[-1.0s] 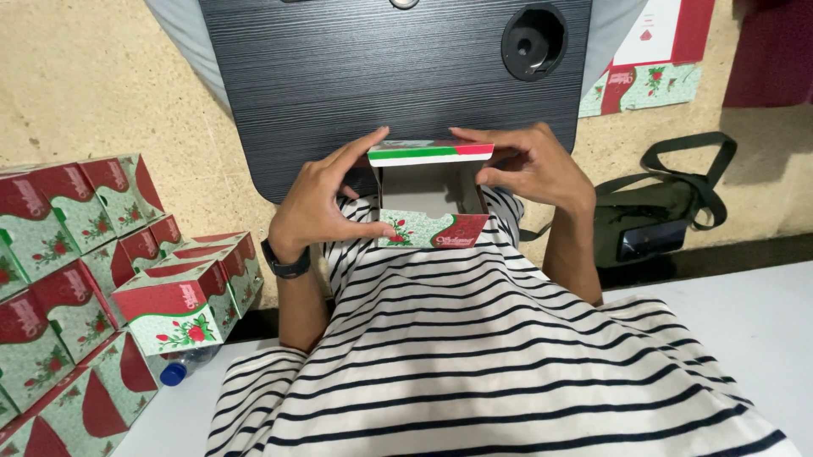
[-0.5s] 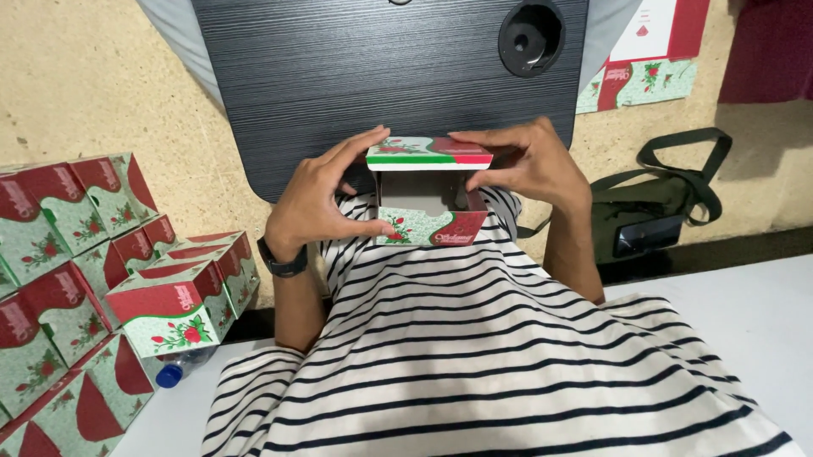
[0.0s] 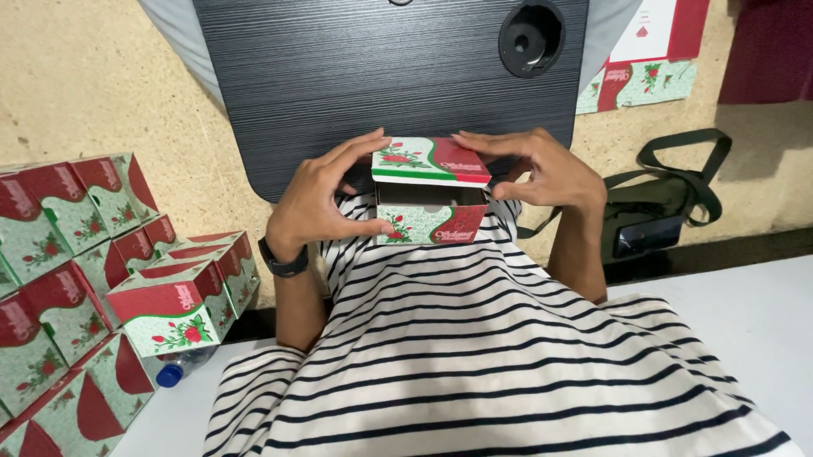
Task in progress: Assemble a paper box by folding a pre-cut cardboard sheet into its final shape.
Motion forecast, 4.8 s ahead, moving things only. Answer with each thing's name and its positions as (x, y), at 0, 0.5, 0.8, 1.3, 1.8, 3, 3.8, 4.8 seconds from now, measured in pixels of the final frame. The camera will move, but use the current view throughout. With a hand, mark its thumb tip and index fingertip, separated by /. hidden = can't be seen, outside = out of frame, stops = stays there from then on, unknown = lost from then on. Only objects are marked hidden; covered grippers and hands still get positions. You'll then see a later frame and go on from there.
red and green floral paper box: (431, 190) (432, 189) (430, 189) (430, 177) (424, 97) (416, 174) (415, 171) (207, 182)
left hand: (394, 233)/(391, 140) (394, 231)/(397, 158) (394, 234)/(398, 163) (394, 207)/(399, 186) (388, 151)/(384, 134) (418, 140)/(409, 128) (368, 124)/(375, 120) (266, 237)/(193, 137)
right hand: (486, 196)/(457, 141) (484, 187)/(455, 144) (478, 199)/(453, 143) (476, 201)/(457, 130) (442, 135)/(486, 41) (422, 146)/(429, 119) (448, 110)/(437, 114) (523, 82)/(506, 81)

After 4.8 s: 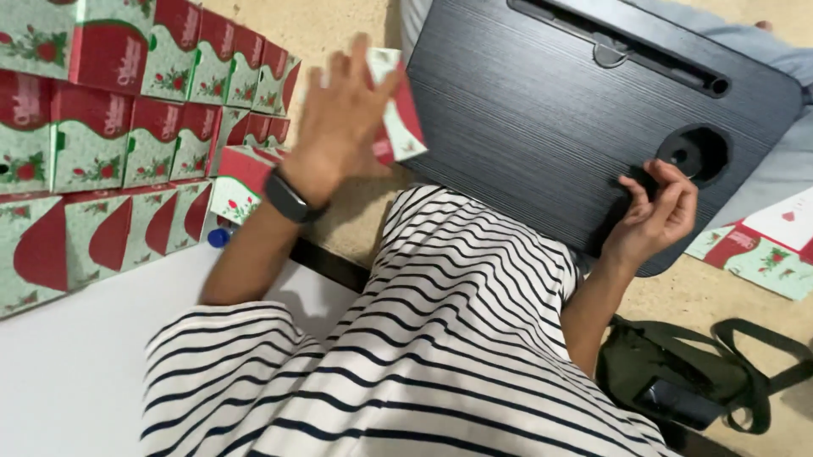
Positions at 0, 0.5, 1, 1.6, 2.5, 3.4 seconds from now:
red and green floral paper box: (391, 108) (238, 196) (232, 205) (245, 206) (254, 196) hidden
left hand: (391, 178)/(399, 72) (283, 190)/(233, 119) (277, 205)/(211, 161) (305, 179)/(260, 138) (344, 22)/outside (493, 43)/outside
right hand: (679, 184)/(662, 176) (672, 178)/(656, 169) (669, 178)/(653, 170) (670, 180)/(653, 173) (730, 205)/(720, 199) (720, 247)/(703, 264)

